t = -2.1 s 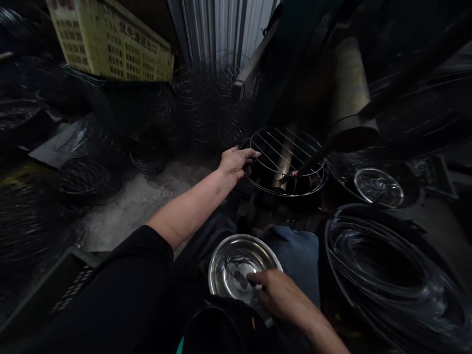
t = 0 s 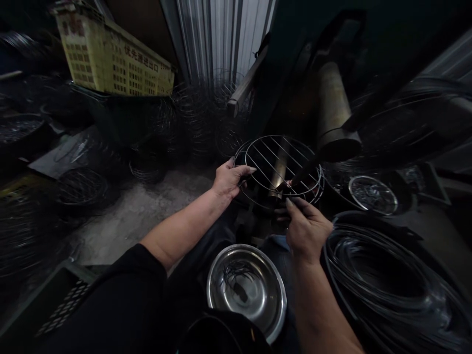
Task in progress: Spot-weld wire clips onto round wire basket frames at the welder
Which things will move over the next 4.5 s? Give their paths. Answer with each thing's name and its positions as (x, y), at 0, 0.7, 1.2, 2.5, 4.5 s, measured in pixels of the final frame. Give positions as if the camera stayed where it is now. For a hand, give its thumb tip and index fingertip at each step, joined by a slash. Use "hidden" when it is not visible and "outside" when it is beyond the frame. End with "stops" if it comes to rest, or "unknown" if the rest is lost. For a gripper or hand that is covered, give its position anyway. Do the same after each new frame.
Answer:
round wire basket frame: (280, 172) (283, 170) (282, 173) (275, 176) (264, 180)
left hand: (256, 169)/(245, 164) (256, 164)/(245, 160) (259, 164)/(245, 157) (249, 164)/(237, 163) (242, 176)/(231, 175)
right hand: (286, 198)/(288, 199) (286, 193)/(289, 193) (283, 194)/(286, 194) (253, 250)/(249, 243) (285, 255)/(289, 260)

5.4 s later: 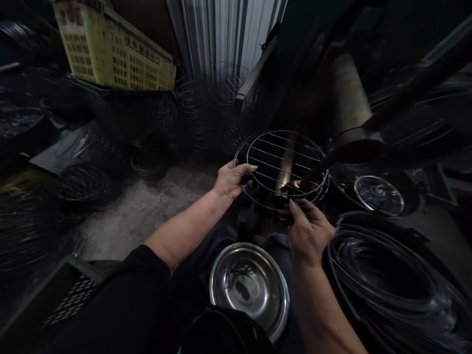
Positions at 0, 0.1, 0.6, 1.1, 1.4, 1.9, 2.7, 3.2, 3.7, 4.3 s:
small wire clip: hidden hidden hidden hidden hidden hidden (286, 195) (285, 207) (290, 196) (295, 192)
left hand: (257, 166)/(246, 165) (258, 166)/(247, 165) (259, 163)/(249, 163) (259, 160)/(248, 162) (259, 160)/(250, 163) (259, 160)/(250, 163) (260, 161)/(250, 162) (264, 162)/(250, 163) (270, 162)/(252, 165) (262, 162)/(251, 161)
right hand: (290, 199)/(294, 199) (291, 200)/(295, 201) (293, 195)/(297, 195) (294, 192)/(299, 192) (294, 190)/(299, 191) (255, 310)/(243, 304) (288, 199)/(289, 197) (285, 209)/(289, 204) (293, 199)/(290, 195) (296, 197)/(297, 195)

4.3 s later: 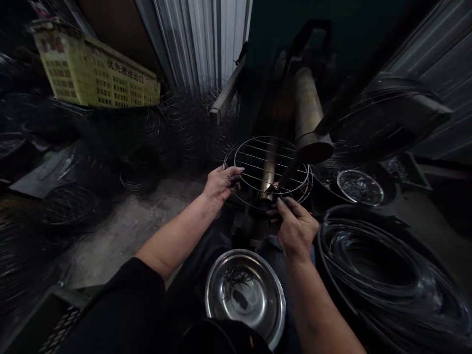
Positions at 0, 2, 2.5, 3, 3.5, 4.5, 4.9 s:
round wire basket frame: (268, 172) (268, 177) (263, 182) (265, 184) stops
small wire clip: hidden hidden hidden hidden hidden (297, 271) (299, 301)
left hand: (243, 169)/(234, 169) (241, 163)/(233, 166) (238, 177)/(228, 177) (241, 180)/(230, 180) stops

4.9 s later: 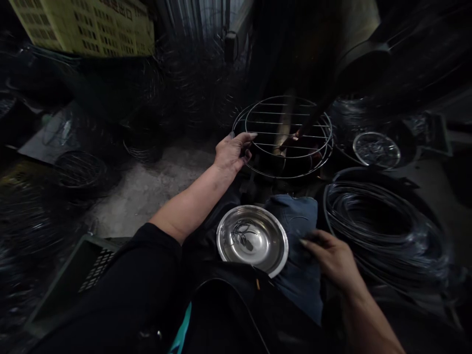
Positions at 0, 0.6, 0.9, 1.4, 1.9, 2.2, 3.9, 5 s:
round wire basket frame: (282, 136) (281, 135) (281, 135) (282, 133) (282, 129) (284, 125) (278, 128) (280, 121)
small wire clip: (301, 241) hidden hidden hidden (287, 154) (288, 154) hidden hidden
left hand: (256, 133)/(244, 135) (255, 132)/(243, 134) (255, 132)/(242, 135) (254, 132)/(242, 133) (257, 129)/(243, 129) (256, 127)/(245, 126) (246, 118)/(233, 119) (253, 125)/(240, 125)
right hand: (299, 240)/(303, 238) (289, 236)/(278, 232) (306, 220)/(296, 217) (287, 216)/(277, 213) (288, 154)/(287, 155) (289, 156)/(293, 158) (248, 227)/(243, 228) (287, 149)/(289, 151)

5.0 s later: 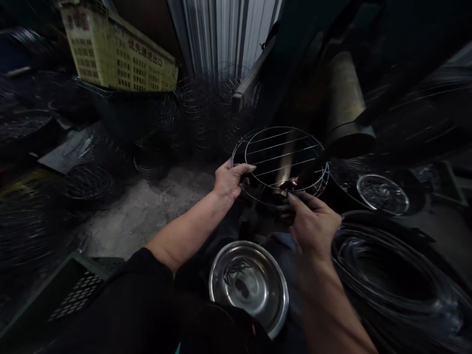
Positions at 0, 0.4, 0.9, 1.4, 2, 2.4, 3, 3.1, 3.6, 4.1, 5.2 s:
round wire basket frame: (281, 166) (284, 167) (284, 167) (286, 169) (287, 170) (277, 175) (280, 171) (281, 170) (281, 168) (281, 168) (283, 174)
left hand: (256, 167)/(243, 165) (258, 165)/(246, 163) (259, 162)/(246, 163) (260, 161)/(248, 162) (254, 144)/(248, 151) (250, 159)/(241, 160) (253, 165)/(242, 166) (253, 165)/(242, 165) (254, 162)/(244, 163) (253, 160)/(245, 160) (254, 152)/(245, 156)
right hand: (287, 195)/(290, 195) (290, 195)/(293, 196) (292, 189)/(294, 190) (288, 195)/(292, 195) (272, 223)/(271, 219) (238, 272)/(232, 275) (292, 198)/(291, 195) (289, 196)/(290, 195) (290, 195)/(296, 198) (291, 193)/(295, 193) (290, 200)/(294, 197)

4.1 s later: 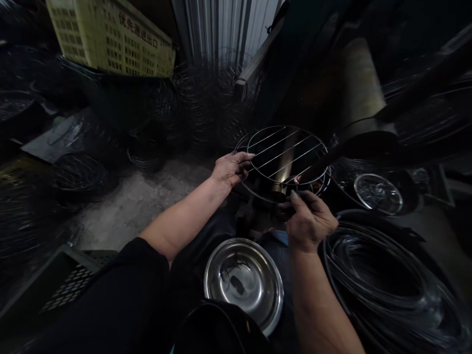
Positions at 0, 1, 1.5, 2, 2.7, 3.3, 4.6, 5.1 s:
round wire basket frame: (282, 164) (284, 171) (277, 170) (267, 178) (278, 180) (279, 176) (274, 169) (275, 180)
small wire clip: hidden hidden hidden hidden (298, 270) (280, 247) (291, 214) (292, 214)
left hand: (253, 155)/(244, 155) (254, 147)/(245, 150) (249, 153)/(243, 148) (239, 173)/(225, 171) (249, 178)/(236, 176) (249, 176)/(238, 171) (246, 169)/(237, 164) (245, 175)/(233, 170)
right hand: (292, 191)/(295, 192) (290, 198)/(294, 195) (284, 220)/(284, 214) unknown

